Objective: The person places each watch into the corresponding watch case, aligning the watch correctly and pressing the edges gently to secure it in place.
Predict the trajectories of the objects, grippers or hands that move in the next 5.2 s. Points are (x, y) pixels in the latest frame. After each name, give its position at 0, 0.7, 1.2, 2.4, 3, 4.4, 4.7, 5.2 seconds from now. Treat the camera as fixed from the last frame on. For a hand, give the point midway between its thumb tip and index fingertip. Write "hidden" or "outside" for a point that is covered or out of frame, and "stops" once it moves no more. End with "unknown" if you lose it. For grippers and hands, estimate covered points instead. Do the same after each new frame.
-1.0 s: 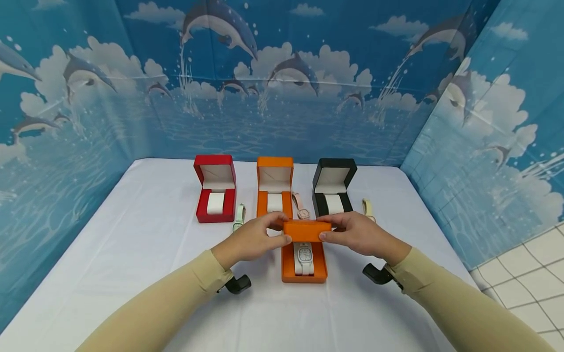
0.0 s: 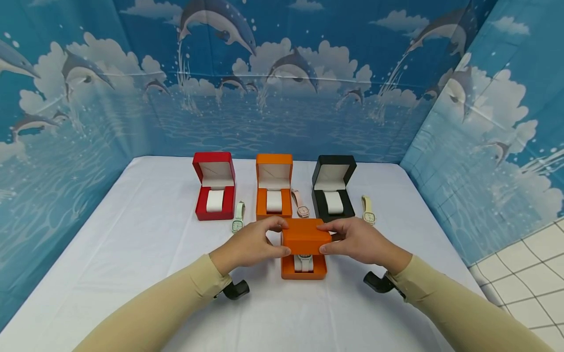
left hand: (299, 239) (298, 246) (297, 253) (246, 219) (213, 201) (220, 197) stops
right hand: (327, 238) (328, 246) (327, 253) (300, 242) (253, 226) (246, 228) stops

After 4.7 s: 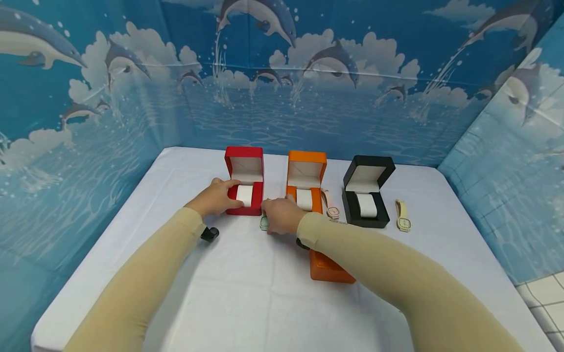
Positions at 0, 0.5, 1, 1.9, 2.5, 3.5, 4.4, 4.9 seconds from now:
white watch cushion: (244, 196) (244, 196) (244, 196) (244, 194) (244, 191) (250, 189) (260, 190) (264, 190)
pale green watch: (264, 221) (264, 221) (264, 221) (264, 216) (265, 211) (269, 204) (271, 203) (277, 200)
left hand: (250, 193) (250, 194) (251, 194) (252, 195) (252, 190) (258, 188) (268, 191) (271, 190)
right hand: (274, 225) (274, 224) (274, 224) (275, 219) (275, 215) (279, 207) (280, 206) (286, 205)

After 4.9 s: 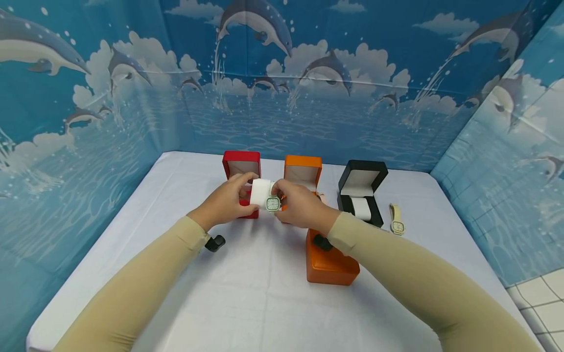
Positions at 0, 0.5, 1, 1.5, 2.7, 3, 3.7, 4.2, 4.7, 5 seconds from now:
right hand: (282, 207) (285, 204) (288, 203) (289, 203) (286, 196) (286, 195) (288, 192) stops

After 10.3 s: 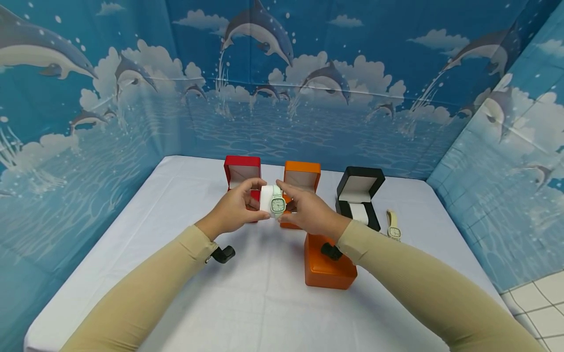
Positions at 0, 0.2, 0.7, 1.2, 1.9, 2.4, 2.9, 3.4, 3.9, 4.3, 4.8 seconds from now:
pale green watch: (278, 204) (277, 204) (276, 202) (275, 202) (274, 202) (272, 202) (270, 202) (269, 202) stops
right hand: (285, 200) (284, 201) (283, 199) (283, 201) (281, 200) (279, 202) (276, 202) stops

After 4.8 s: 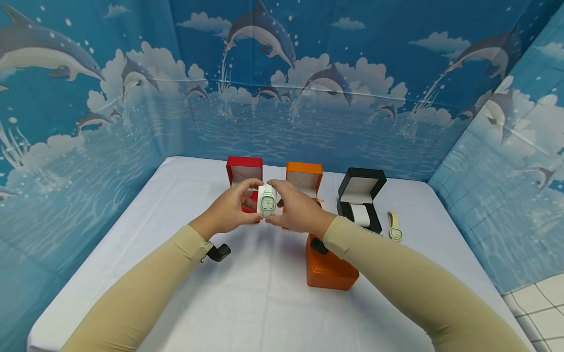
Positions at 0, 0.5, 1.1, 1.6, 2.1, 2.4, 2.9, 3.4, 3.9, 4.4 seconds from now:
white watch cushion: (267, 200) (266, 200) (264, 200) (263, 200) (260, 199) (259, 199) (259, 199) (256, 199) (250, 196) (246, 195)
pale green watch: (267, 202) (266, 203) (265, 203) (264, 203) (261, 202) (260, 201) (260, 201) (257, 200) (250, 196) (245, 195)
left hand: (273, 201) (272, 202) (270, 201) (269, 201) (268, 200) (265, 199) (266, 200) (263, 198) (257, 196) (250, 194)
right hand: (274, 202) (274, 203) (272, 203) (270, 203) (269, 202) (268, 201) (266, 202) (267, 200) (264, 198) (259, 198)

